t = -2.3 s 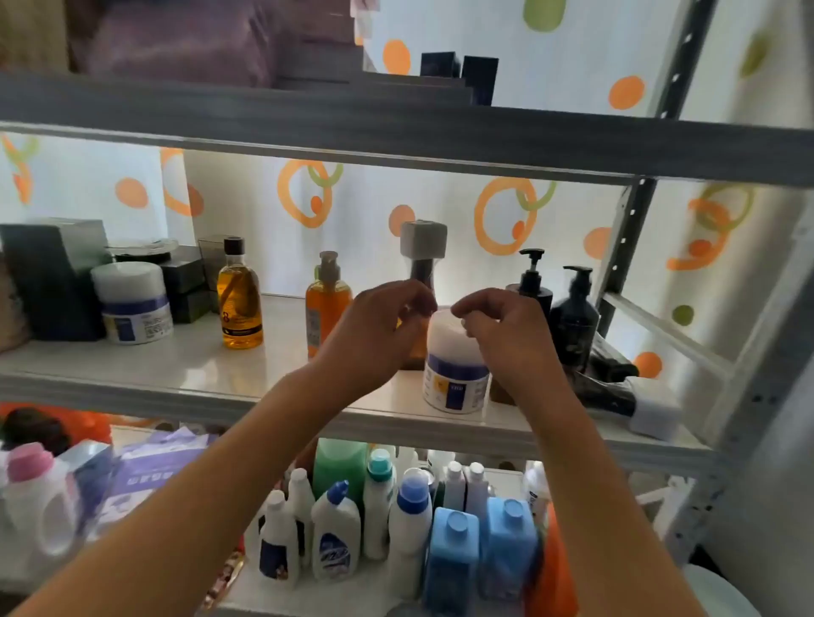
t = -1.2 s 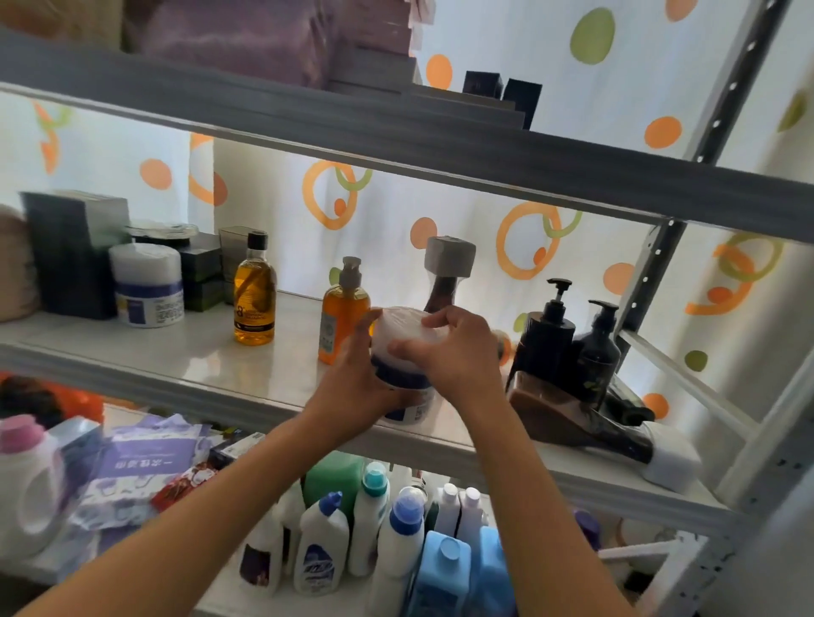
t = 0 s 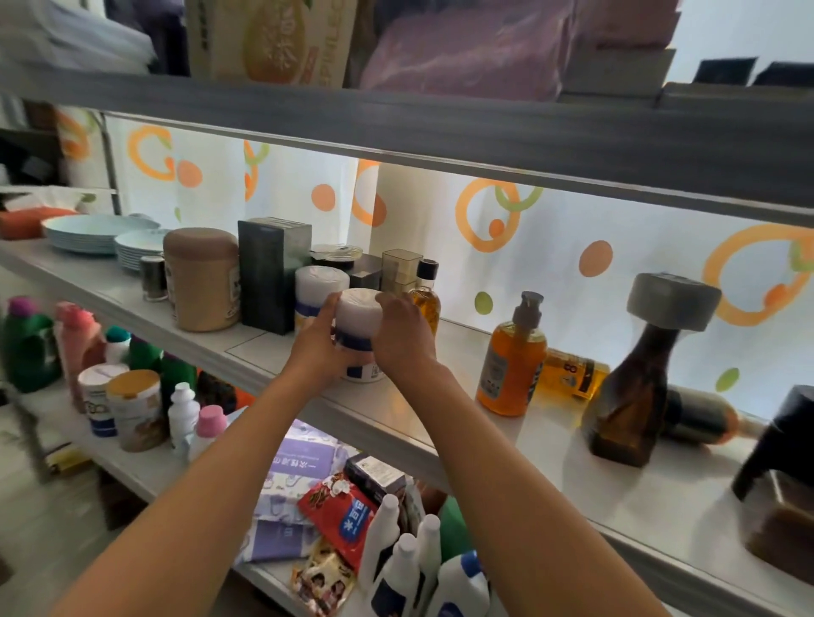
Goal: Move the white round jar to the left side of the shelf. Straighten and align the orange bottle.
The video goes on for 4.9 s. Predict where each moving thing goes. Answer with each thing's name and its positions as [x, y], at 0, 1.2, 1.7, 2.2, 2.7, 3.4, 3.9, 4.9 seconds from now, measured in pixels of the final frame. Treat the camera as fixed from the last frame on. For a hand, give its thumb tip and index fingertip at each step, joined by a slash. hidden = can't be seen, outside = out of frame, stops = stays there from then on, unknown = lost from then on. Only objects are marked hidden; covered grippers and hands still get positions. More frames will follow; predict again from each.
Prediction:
yellow bottle with black cap: [567, 375] [567, 375] [567, 375] [567, 375] [550, 376] [556, 282] [573, 253] [438, 383]
left hand: [372, 346]/[339, 293] [527, 347]/[519, 336] [599, 347]/[592, 335] [550, 293]/[548, 282] [526, 294]/[544, 288] [495, 294]/[510, 270] [555, 277]/[540, 216] unknown
right hand: [368, 335]/[376, 303] [550, 366]/[532, 341] [624, 398]/[599, 366] [573, 318]/[557, 304] [553, 368]/[545, 353] [541, 275]/[562, 272] [565, 214]/[588, 224] [447, 360]/[450, 357]

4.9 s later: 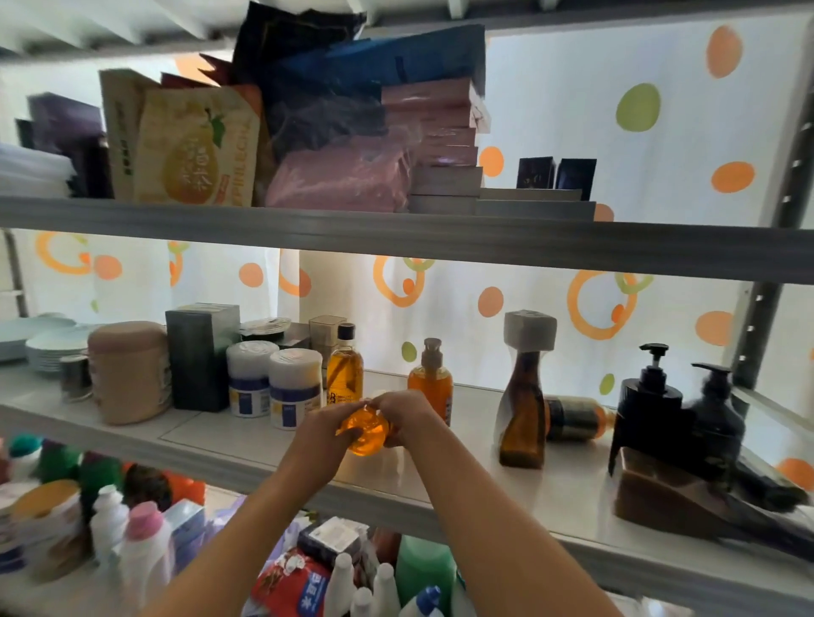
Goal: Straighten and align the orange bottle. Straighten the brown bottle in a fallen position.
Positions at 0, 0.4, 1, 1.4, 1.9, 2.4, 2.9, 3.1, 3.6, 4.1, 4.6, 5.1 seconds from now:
brown pump bottle: [575, 419] [575, 419] [575, 419] [575, 419] [553, 419] [577, 417] [559, 430] [565, 430] [588, 408] [580, 409] [582, 413] [584, 418]
right hand: [368, 407]/[373, 404] [371, 428]/[376, 417] [427, 413]/[427, 419] [529, 394]/[526, 406] [554, 406]/[553, 411] [549, 399]/[544, 390] [536, 411]/[550, 419] [553, 397]/[568, 407] [564, 430]/[567, 404] [567, 436]/[578, 407] [550, 436]/[572, 427] [569, 415]/[601, 405]

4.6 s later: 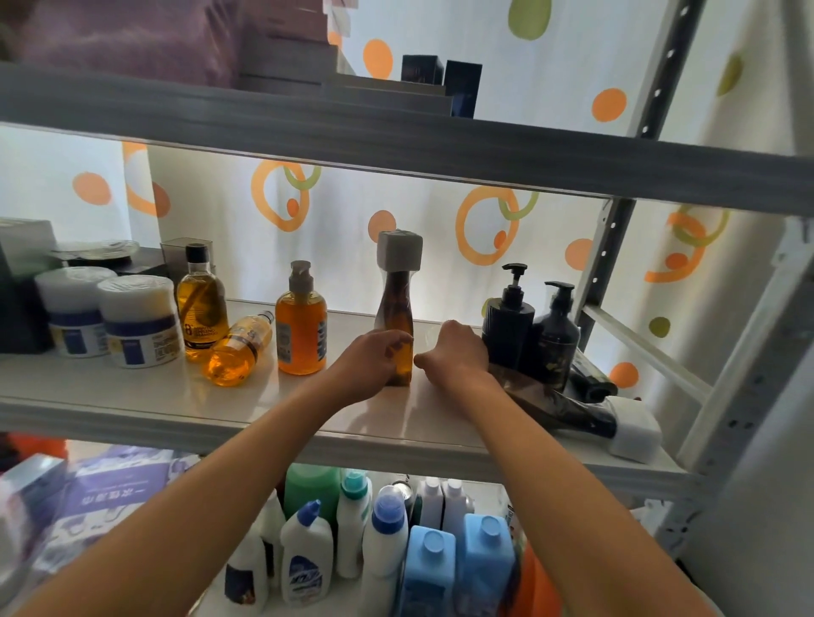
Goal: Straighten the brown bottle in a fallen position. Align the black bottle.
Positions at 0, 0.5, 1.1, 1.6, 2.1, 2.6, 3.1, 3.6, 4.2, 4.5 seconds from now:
brown pump bottle: [451, 333] [448, 337] [451, 228] [351, 232] [339, 313] [339, 355] [345, 380] [348, 369] stops
brown square bottle with white cube cap: [563, 410] [563, 410] [563, 410] [563, 410] [563, 410] [563, 410] [563, 410] [563, 410] [554, 410] [534, 409]
left hand: [399, 361]/[410, 339] [440, 347]/[451, 358] [442, 256]/[449, 262] [340, 250]/[357, 249] [325, 328]/[334, 325] [326, 366]/[332, 360] [338, 341]/[345, 333] [447, 342]/[449, 334] [504, 412]/[491, 356] [501, 420]/[487, 377]
right hand: [417, 355]/[437, 345] [427, 333]/[459, 322] [435, 230]/[476, 213] [342, 241]/[374, 230] [325, 315]/[352, 309] [326, 355]/[350, 350] [357, 332]/[359, 341] [471, 314]/[457, 337] [524, 366]/[517, 382] [505, 370]/[500, 380]

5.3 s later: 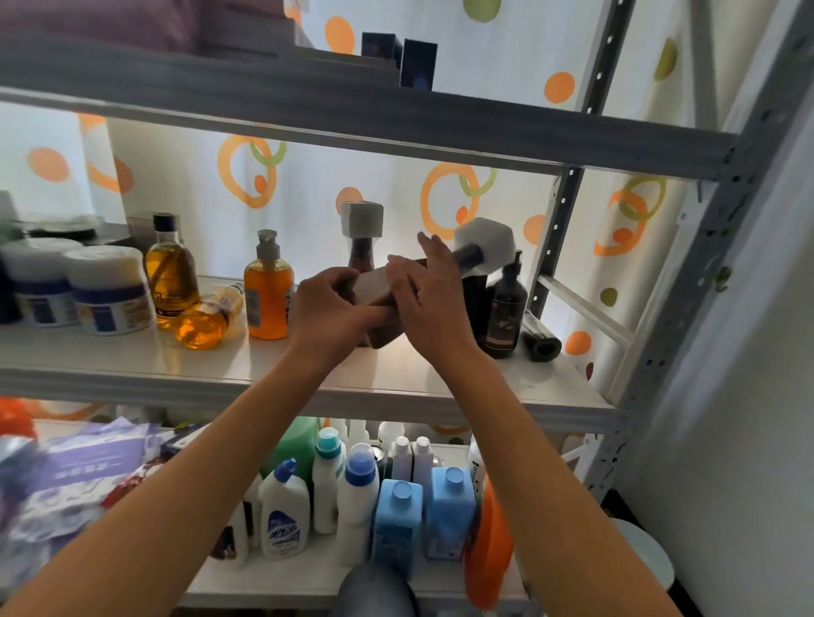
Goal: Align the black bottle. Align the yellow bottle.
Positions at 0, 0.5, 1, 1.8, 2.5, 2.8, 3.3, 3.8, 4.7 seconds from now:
brown square bottle with white cube cap: [422, 280] [395, 293] [403, 343] [404, 330] stops
left hand: [397, 298]/[362, 272] [405, 316]/[352, 284] [416, 354]/[401, 335] [409, 345]/[400, 336] [453, 341]/[443, 320] [437, 341]/[431, 326] [390, 309]/[384, 292] [205, 321]/[164, 281] [208, 301]/[179, 323]
right hand: [397, 267]/[391, 261] [402, 286]/[411, 283] [421, 328]/[411, 332] [429, 318]/[417, 327] [508, 322]/[500, 316] [557, 304]/[551, 304] [424, 266]/[420, 263] [214, 279]/[208, 278] [209, 307]/[207, 315]

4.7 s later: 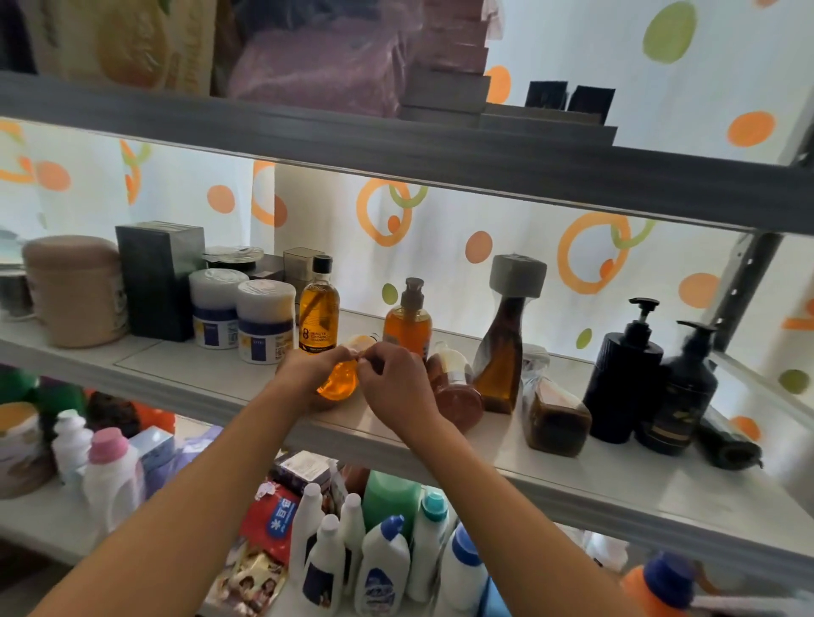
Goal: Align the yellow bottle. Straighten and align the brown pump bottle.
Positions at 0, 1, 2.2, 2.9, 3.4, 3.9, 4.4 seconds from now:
yellow bottle with black cap: [342, 373] [372, 302] [357, 345] [354, 325] [356, 320] [363, 323] [363, 323]
left hand: [354, 348]/[322, 364] [381, 365]/[367, 337] [365, 388]/[348, 360] [351, 369]/[343, 361] [353, 366]/[359, 348] [354, 363]/[366, 364] [422, 356]/[441, 361]
right hand: [362, 359]/[357, 366] [348, 330]/[360, 326] [340, 381]/[347, 374] [358, 356]/[361, 354] [366, 365]/[358, 347] [382, 361]/[363, 352] [511, 362]/[490, 353]

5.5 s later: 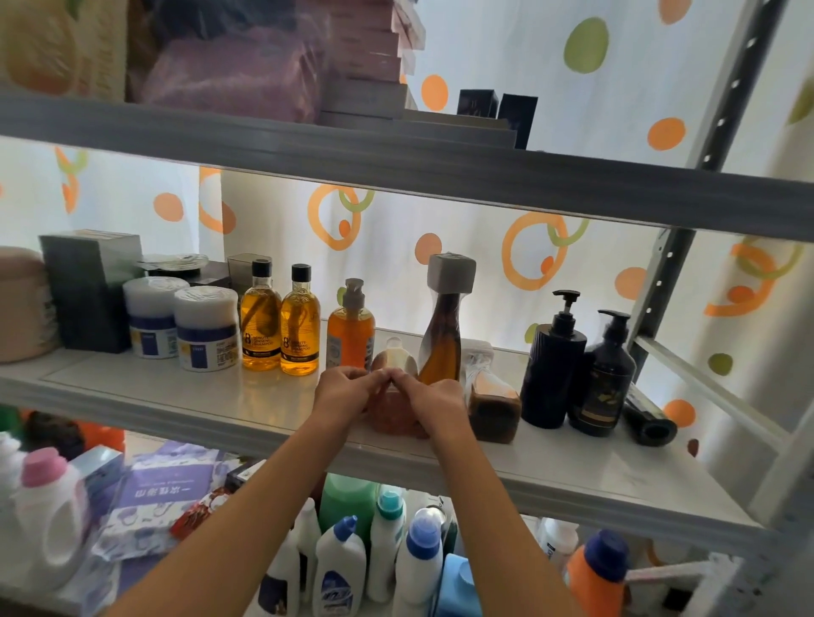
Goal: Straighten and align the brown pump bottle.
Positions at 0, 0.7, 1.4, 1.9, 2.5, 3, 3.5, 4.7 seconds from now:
brown pump bottle: [394, 392] [398, 317] [385, 354] [390, 362] [385, 360] [385, 361] [390, 365] [392, 346]
left hand: [390, 365]/[375, 373] [371, 327]/[367, 315] [396, 374]/[379, 352] [405, 398]/[365, 349] [412, 421]/[367, 354] [407, 412]/[372, 353] [392, 406]/[369, 367] [381, 389]/[392, 380]
right hand: [397, 360]/[419, 387] [377, 347]/[395, 338] [406, 361]/[398, 365] [382, 363]/[414, 343] [387, 366]/[409, 351] [369, 364]/[406, 341] [390, 363]/[411, 339] [391, 372]/[396, 365]

